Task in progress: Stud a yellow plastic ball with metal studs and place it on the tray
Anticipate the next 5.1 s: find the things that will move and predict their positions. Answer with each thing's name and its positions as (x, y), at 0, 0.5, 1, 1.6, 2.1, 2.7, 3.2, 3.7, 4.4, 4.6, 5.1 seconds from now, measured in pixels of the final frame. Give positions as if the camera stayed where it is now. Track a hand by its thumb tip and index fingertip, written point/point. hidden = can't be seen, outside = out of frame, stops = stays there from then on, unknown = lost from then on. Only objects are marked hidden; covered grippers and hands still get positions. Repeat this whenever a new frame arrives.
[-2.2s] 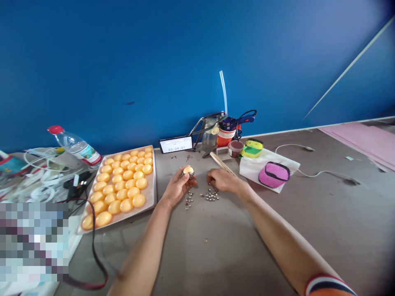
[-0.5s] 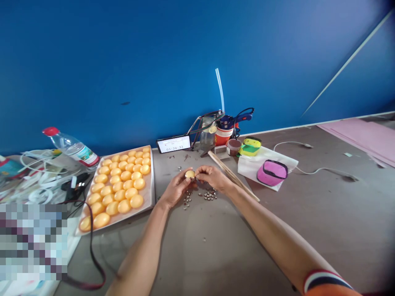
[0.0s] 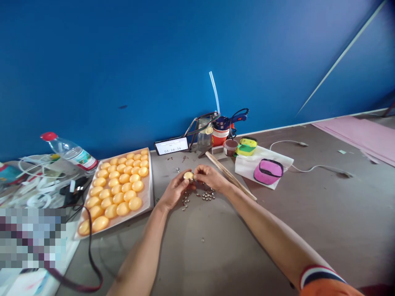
yellow plastic ball: (188, 177) (184, 172) (186, 174) (188, 174) (188, 174) (188, 176) (188, 175) (182, 171) (182, 170) (182, 171) (186, 173)
metal stud: hidden hidden (201, 169) (195, 172) (193, 175) (193, 176) (193, 176) hidden hidden hidden hidden
left hand: (189, 181)/(192, 171) (184, 177)/(186, 167) (186, 178)/(187, 167) (186, 178)/(188, 169) (186, 178)/(189, 170) (187, 179)/(190, 171) (187, 179)/(191, 172) (180, 174)/(183, 167) (181, 173)/(183, 167) (181, 174)/(183, 167) (185, 176)/(186, 167)
right hand: (194, 176)/(197, 176) (208, 183)/(203, 184) (200, 168)/(203, 169) (196, 173)/(197, 172) (194, 178)/(194, 178) (193, 178)/(195, 176) (192, 176)/(197, 176) (201, 181)/(197, 181) (201, 186)/(200, 188) (199, 178)/(198, 179) (197, 171)/(198, 172)

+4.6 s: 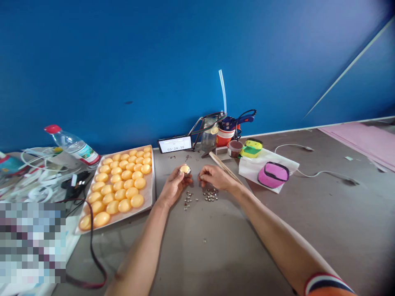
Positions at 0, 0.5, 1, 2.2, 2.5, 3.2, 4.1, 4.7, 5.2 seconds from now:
yellow plastic ball: (185, 169) (189, 172) (191, 174) (192, 177) (192, 176) (185, 171) (185, 172) (181, 171) (182, 171)
left hand: (184, 172)/(186, 166) (188, 175)/(189, 166) (190, 178)/(192, 167) (191, 180)/(194, 170) (191, 178)/(193, 170) (191, 177)/(187, 166) (191, 175)/(190, 170) (185, 173)/(182, 168) (187, 174)/(184, 170)
right hand: (202, 178)/(201, 179) (200, 171)/(202, 171) (198, 175)/(199, 176) (197, 178)/(200, 176) (198, 176)/(201, 174) (203, 178)/(200, 177) (201, 179)/(198, 179) (212, 188)/(205, 186) (212, 192)/(207, 191)

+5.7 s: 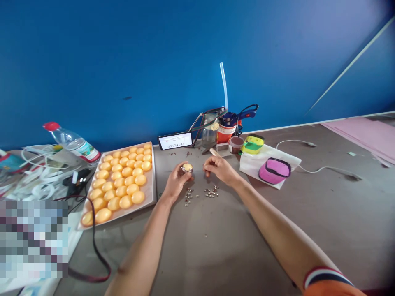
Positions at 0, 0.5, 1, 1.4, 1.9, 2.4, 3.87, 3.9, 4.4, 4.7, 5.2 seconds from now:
yellow plastic ball: (187, 169) (188, 169) (190, 169) (191, 170) (193, 171) (184, 167) (178, 167) stops
wooden-handled hammer: (214, 153) (214, 153) (214, 153) (214, 153) (214, 153) (214, 153) (215, 157) (214, 156) (199, 168) (195, 169) (194, 168)
metal stud: (204, 167) (201, 169) (197, 169) (196, 171) (197, 172) hidden hidden hidden hidden hidden hidden
left hand: (191, 173)/(187, 163) (191, 173)/(188, 165) (192, 174)/(190, 166) (193, 175)/(191, 166) (195, 178)/(193, 167) (187, 170)/(186, 164) (173, 163)/(181, 167) (172, 163)/(181, 167) (168, 163)/(179, 168) (168, 164)/(178, 168) (168, 163)/(177, 163)
right hand: (205, 167)/(206, 168) (201, 167)/(204, 167) (198, 170)/(199, 170) (197, 172)/(198, 172) (196, 174)/(199, 173) (205, 167)/(205, 167) (217, 161)/(215, 152) (215, 160)/(214, 151) (198, 170)/(197, 178) (199, 172)/(202, 180) (196, 174)/(197, 179)

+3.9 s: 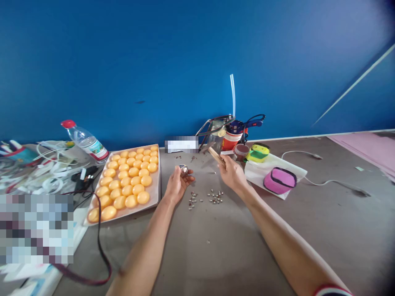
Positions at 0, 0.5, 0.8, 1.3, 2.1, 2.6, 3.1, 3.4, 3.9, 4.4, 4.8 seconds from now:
wooden-handled hammer: (220, 161) (206, 172) (202, 173) (201, 172) (194, 179) (196, 177) (198, 176) (199, 174) (199, 176) (202, 171) (197, 177)
right hand: (221, 165)/(220, 157) (205, 174)/(203, 182) (205, 176)/(207, 184) (202, 178)/(203, 183) (199, 182)/(203, 190) (199, 182)/(203, 189) (201, 178)/(204, 187) (202, 177)/(201, 185) (202, 178)/(202, 185) (205, 174)/(203, 181) (201, 180)/(206, 190)

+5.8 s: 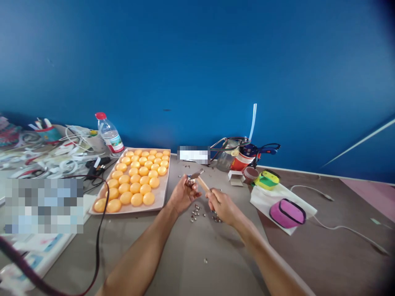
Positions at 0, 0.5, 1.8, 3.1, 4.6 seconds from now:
wooden-handled hammer: (207, 190) (213, 186) (207, 191) (221, 184) (230, 186)
left hand: (188, 174)/(192, 184) (184, 173)/(194, 174) (188, 174)/(192, 175) (186, 173)/(192, 177) (193, 178)/(195, 179)
right hand: (211, 192)/(210, 201) (213, 189)/(211, 198) (210, 192)/(208, 201) (216, 187)/(212, 194) (226, 188)/(228, 189)

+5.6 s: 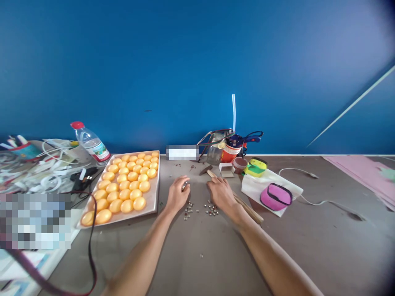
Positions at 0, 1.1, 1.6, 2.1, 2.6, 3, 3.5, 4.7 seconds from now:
yellow plastic ball: (185, 186) (186, 188) (185, 188) (183, 188) (180, 185) (182, 180) (187, 179) (195, 186)
left hand: (189, 186)/(188, 180) (188, 189)/(193, 179) (193, 200)/(200, 198) (187, 182)/(187, 181) (181, 176)/(183, 179) (184, 182)/(182, 175) (185, 180)/(186, 172) (194, 187)/(195, 177)
right hand: (212, 188)/(208, 190) (199, 186)/(195, 179) (201, 189)/(195, 185) (202, 190)/(195, 187) (202, 200)/(197, 194) (201, 200)/(197, 200) (205, 185)/(205, 185) (201, 186)/(202, 187)

